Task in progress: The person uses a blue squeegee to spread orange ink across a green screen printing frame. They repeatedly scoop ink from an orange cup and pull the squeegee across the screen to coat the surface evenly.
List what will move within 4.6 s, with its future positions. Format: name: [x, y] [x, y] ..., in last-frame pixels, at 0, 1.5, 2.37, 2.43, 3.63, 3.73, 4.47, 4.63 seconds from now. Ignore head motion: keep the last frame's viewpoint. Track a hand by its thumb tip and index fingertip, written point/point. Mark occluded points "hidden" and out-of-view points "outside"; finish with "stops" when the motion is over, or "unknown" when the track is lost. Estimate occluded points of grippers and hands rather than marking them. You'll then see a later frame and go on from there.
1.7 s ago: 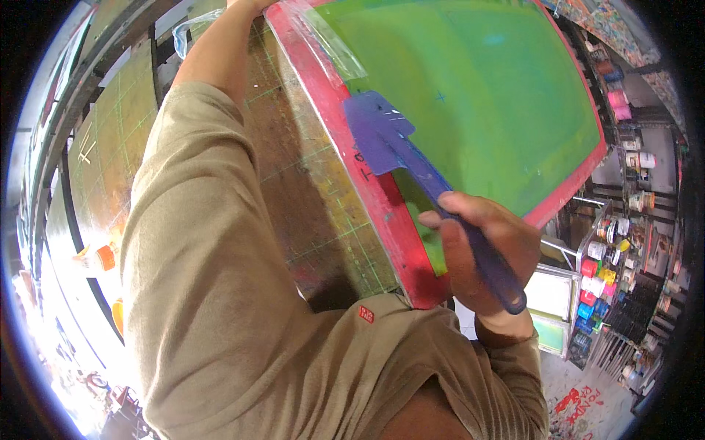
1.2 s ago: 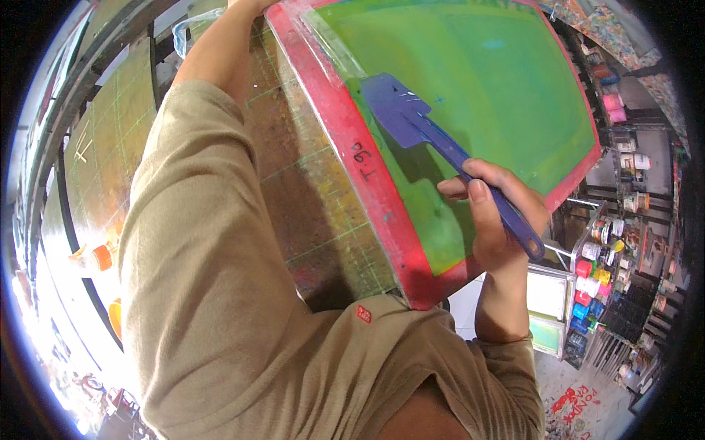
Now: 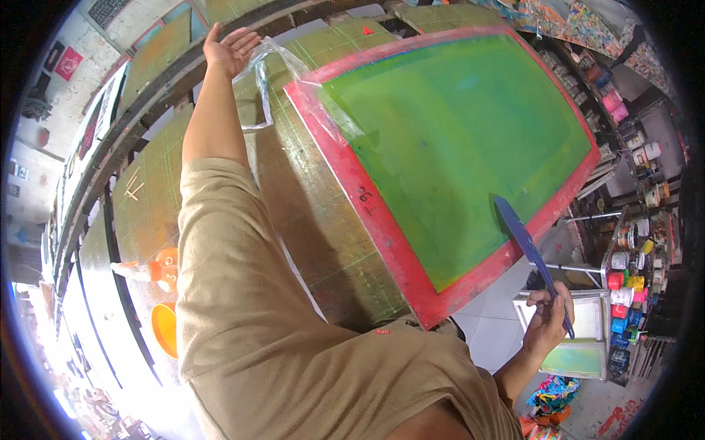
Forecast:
blue plastic spatula: [531, 253] [225, 348] [339, 287] [355, 277] [426, 153] [423, 167] [408, 187] [407, 191]
orange plastic cup: [166, 329] [193, 319] [268, 311] [281, 300] [178, 340] stops
clear crumpled tape strip: [278, 55] [270, 78] [270, 78] [270, 78] [270, 78] [270, 78] [298, 49] [300, 63]
left hand: [217, 24]/[245, 29] [223, 322]/[175, 314] [301, 319]/[225, 321] [316, 308]/[235, 310] [269, 349]/[209, 349] [298, 291]/[260, 267] [311, 63]/[303, 58] [313, 77]/[310, 76]
right hand: [561, 297]/[556, 280] [259, 381]/[243, 352] [420, 281]/[393, 270] [438, 269]/[411, 259] [440, 153]/[438, 147] [430, 166]/[436, 162] [415, 205]/[426, 192] [412, 215]/[422, 200]

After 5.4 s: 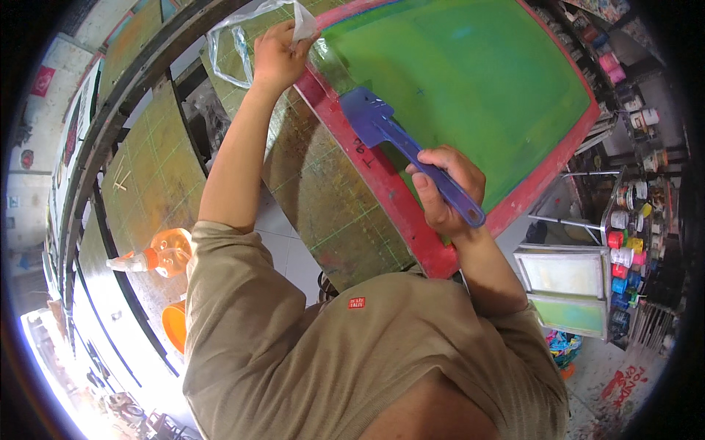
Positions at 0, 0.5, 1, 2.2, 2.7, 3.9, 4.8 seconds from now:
blue plastic spatula: [405, 146] [403, 146] [400, 142] [416, 140] [413, 143] [427, 105] [386, 135]
clear crumpled tape strip: [300, 20] [292, 32] [295, 37] [291, 34] [290, 33] [286, 25] [285, 24]
left hand: [317, 36]/[311, 32] [311, 45]/[291, 31] [307, 42]/[295, 32] [305, 41]/[287, 31] [304, 36]/[296, 36] [302, 34]/[282, 46] [300, 29]/[283, 47]
right hand: [414, 173]/[422, 157] [411, 180]/[423, 163] [416, 169]/[422, 153] [440, 151]/[439, 144] [435, 161]/[438, 149] [468, 106]/[455, 101] [389, 159]/[404, 144]

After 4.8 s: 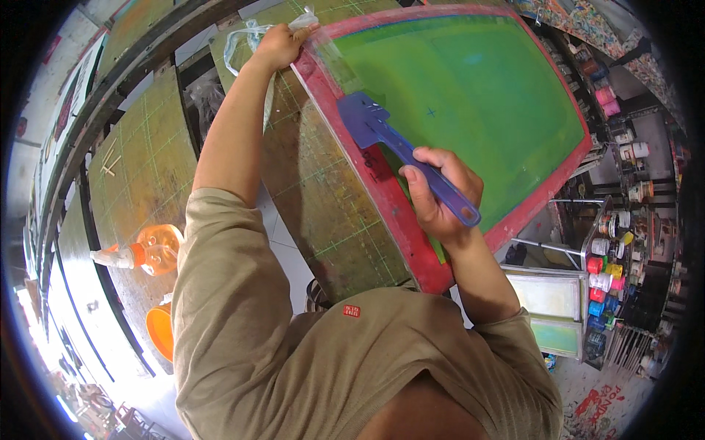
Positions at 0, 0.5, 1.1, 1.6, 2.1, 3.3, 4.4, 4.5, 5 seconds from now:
blue plastic spatula: [401, 147] [411, 147] [416, 127] [414, 124] [419, 117] [515, 162] [438, 133] [424, 122] [214, 284]
orange plastic cup: [161, 331] [161, 331] [161, 331] [161, 331] [161, 331] [161, 331] [161, 331] [161, 331] [179, 319]
clear crumpled tape strip: [303, 21] [302, 17] [300, 14] [302, 13] [302, 12] [272, 34] [267, 68] [280, 71] [280, 71]
left hand: [317, 28]/[295, 44] [317, 23]/[294, 39] [313, 19]/[295, 37] [314, 14]/[294, 39] [313, 14]/[302, 31] [269, 24]/[256, 34] [264, 98]/[272, 90] [274, 117]/[275, 105] [237, 305]/[183, 317]
right hand: [401, 171]/[417, 157] [416, 162]/[429, 153] [423, 136]/[429, 133] [436, 131]/[430, 125] [442, 126]/[436, 119] [559, 186]/[547, 174] [509, 161]/[490, 147] [509, 156]/[484, 141] [260, 307]/[232, 271]

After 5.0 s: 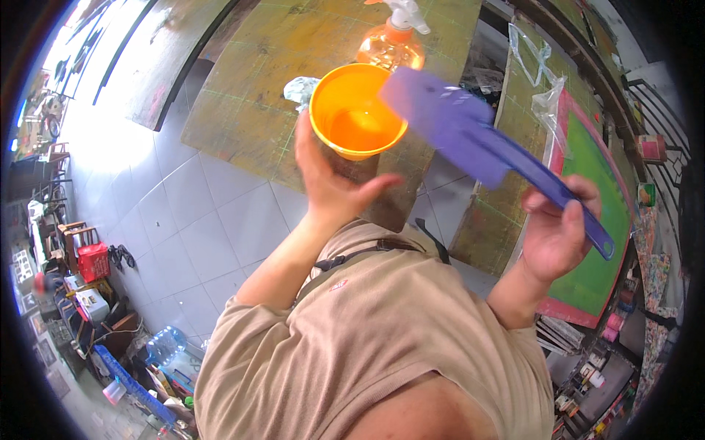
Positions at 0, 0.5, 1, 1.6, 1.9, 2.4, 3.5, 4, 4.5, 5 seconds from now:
blue plastic spatula: [501, 148] [466, 186] [467, 159] [559, 185] [603, 220] [599, 237] [572, 208] [577, 207] [573, 204] [570, 205]
orange plastic cup: [358, 111] [392, 127] [403, 116] [341, 94] [420, 67] stops
clear crumpled tape strip: [548, 97] [548, 97] [548, 97] [548, 97] [548, 97] [556, 90] [568, 80] [567, 90] [575, 90] [581, 68]
left hand: [391, 167]/[329, 114] [378, 127]/[362, 94] [393, 136]/[350, 83] [374, 122]/[318, 90] [496, 191]/[499, 146] [556, 143]/[538, 100] [572, 115]/[577, 105] [564, 137]/[565, 127] [563, 148]/[567, 125] [568, 100]/[578, 108]
right hand: [576, 207]/[568, 173] [471, 197]/[472, 183] [527, 192]/[519, 175] [589, 241]/[590, 225] [607, 274]/[611, 261] [598, 283]/[602, 273] [580, 235]/[576, 229] [578, 220]/[578, 219] [567, 213]/[572, 220] [560, 218]/[567, 224]

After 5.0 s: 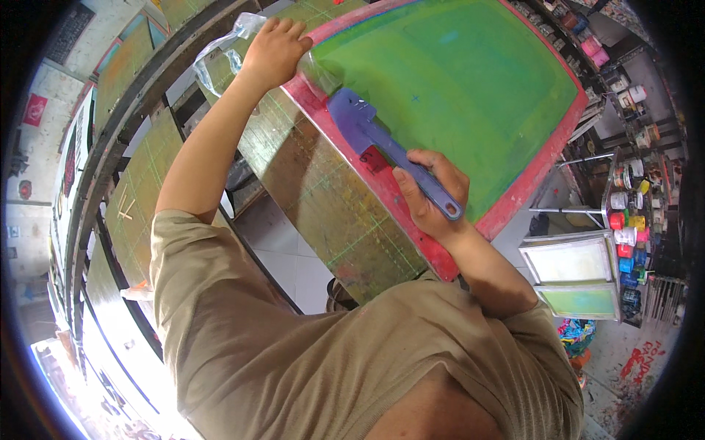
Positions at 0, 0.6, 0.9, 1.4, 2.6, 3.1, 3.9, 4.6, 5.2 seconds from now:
blue plastic spatula: [386, 144] [385, 148] [398, 150] [383, 128] [383, 124] [396, 110] [397, 116] [396, 124] [395, 126]
clear crumpled tape strip: [249, 27] [247, 67] [245, 68] [245, 63] [241, 63] [244, 62] [227, 92] [287, 55] [290, 53]
left hand: [287, 54]/[302, 40] [286, 52]/[287, 46] [286, 48]/[283, 46] [290, 40]/[283, 41] [282, 46]/[276, 46] [287, 37]/[285, 35] [253, 75]/[248, 96] [314, 64]/[291, 56] [301, 53]/[295, 54]
right hand: [394, 172]/[410, 158] [401, 175]/[414, 165] [416, 167]/[427, 160] [394, 141]/[408, 135] [397, 126]/[408, 134] [410, 113]/[417, 115] [413, 123]/[418, 121] [405, 138]/[415, 133] [407, 134]/[414, 132]

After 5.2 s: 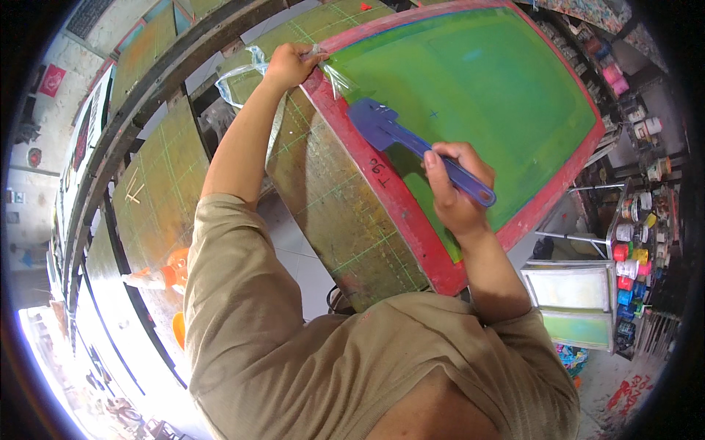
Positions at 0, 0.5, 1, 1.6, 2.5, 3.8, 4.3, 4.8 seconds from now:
blue plastic spatula: [413, 143] [404, 137] [408, 135] [397, 136] [404, 131] [399, 146] [427, 145] [526, 199]
clear crumpled tape strip: [314, 55] [308, 47] [313, 58] [311, 55] [313, 54] [294, 56] [297, 53] [292, 47]
left hand: [325, 56]/[319, 57] [322, 51]/[308, 50] [319, 79]/[319, 58] [324, 64]/[316, 59] [331, 59]/[316, 60] [312, 56]/[300, 58] [313, 56]/[299, 52] [312, 53]/[297, 51]
right hand: [425, 153]/[432, 151] [413, 149]/[425, 144] [418, 148]/[429, 144] [408, 151]/[418, 146] [413, 143]/[424, 139] [391, 159]/[409, 147] [424, 151]/[432, 146] [581, 231]/[567, 213]

